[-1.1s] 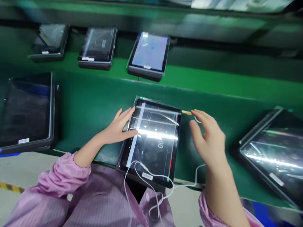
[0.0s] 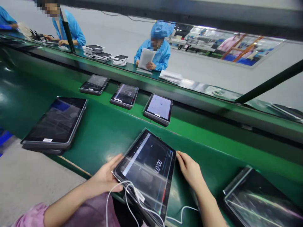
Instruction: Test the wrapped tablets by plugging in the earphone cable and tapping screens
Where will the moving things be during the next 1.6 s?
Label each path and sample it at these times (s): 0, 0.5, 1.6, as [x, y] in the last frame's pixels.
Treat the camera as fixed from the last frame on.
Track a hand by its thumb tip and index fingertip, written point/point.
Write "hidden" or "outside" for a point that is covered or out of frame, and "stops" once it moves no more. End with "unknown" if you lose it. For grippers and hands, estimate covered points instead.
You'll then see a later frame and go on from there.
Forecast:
wrapped black tablet: [147, 173] [150, 174] [242, 134]
wrapped tablet with app icons: [159, 108] [159, 108] [171, 110]
white earphone cable: [173, 218] [173, 213] [171, 181]
left hand: [124, 181]/[127, 157] [127, 160]/[131, 161] [175, 118]/[172, 120]
right hand: [176, 154]/[172, 154] [177, 155]/[173, 154] [178, 160]/[164, 160]

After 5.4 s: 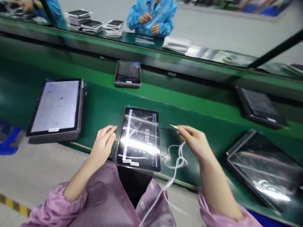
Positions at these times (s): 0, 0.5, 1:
white earphone cable: [176, 161] [161, 141] [163, 139]
left hand: [115, 135]/[119, 128] [125, 118]/[125, 113] [128, 118]/[127, 112]
right hand: [179, 128]/[175, 130] [167, 111]/[163, 115] [164, 112]/[160, 114]

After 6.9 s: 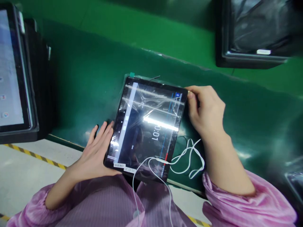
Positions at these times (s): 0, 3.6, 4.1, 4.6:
wrapped tablet with two labels: [148, 128] hidden [183, 100] [183, 100]
white earphone cable: [185, 159] [183, 200] stops
yellow sticker sheet: hidden hidden [134, 135] [160, 129]

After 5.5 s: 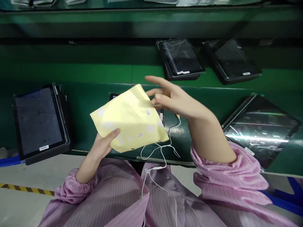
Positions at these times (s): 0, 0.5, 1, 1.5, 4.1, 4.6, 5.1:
wrapped tablet with two labels: [137, 110] [137, 110] [137, 110] [137, 110] [177, 60] [184, 57] [184, 57]
yellow sticker sheet: [129, 120] [142, 133] [137, 139] [130, 141] hidden hidden hidden
left hand: [121, 129]/[119, 116] [124, 125]/[129, 115] [138, 127]/[140, 127] [122, 141]/[123, 138] unknown
right hand: [146, 105]/[139, 89] [149, 121]/[142, 121] [141, 127]/[141, 126] [160, 122]/[157, 123] [191, 69]/[185, 71] [185, 78]/[183, 76] [170, 160]/[162, 152]

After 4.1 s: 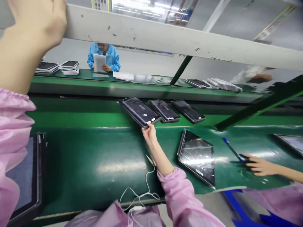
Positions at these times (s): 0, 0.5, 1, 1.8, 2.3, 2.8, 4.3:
wrapped black tablet: [197, 158] [197, 158] [197, 158] [195, 156] [173, 155] [147, 150] [108, 162]
right hand: [148, 118]/[145, 119] [145, 125]/[144, 124] [150, 197]/[142, 190] [211, 146]/[210, 145] unknown

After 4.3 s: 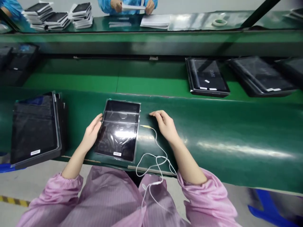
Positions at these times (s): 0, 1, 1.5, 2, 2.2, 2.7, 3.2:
wrapped black tablet: [118, 129] [122, 129] [137, 135] stops
white earphone cable: [155, 163] [153, 160] [170, 186] [190, 215] [171, 198] [159, 178] hidden
left hand: [100, 121]/[101, 114] [110, 121]/[106, 109] [124, 139]/[128, 128] [126, 173]/[135, 167] [127, 163]/[134, 151] [142, 154]/[146, 140] [124, 125]/[126, 116]
right hand: [156, 113]/[152, 116] [143, 110]/[142, 112] unknown

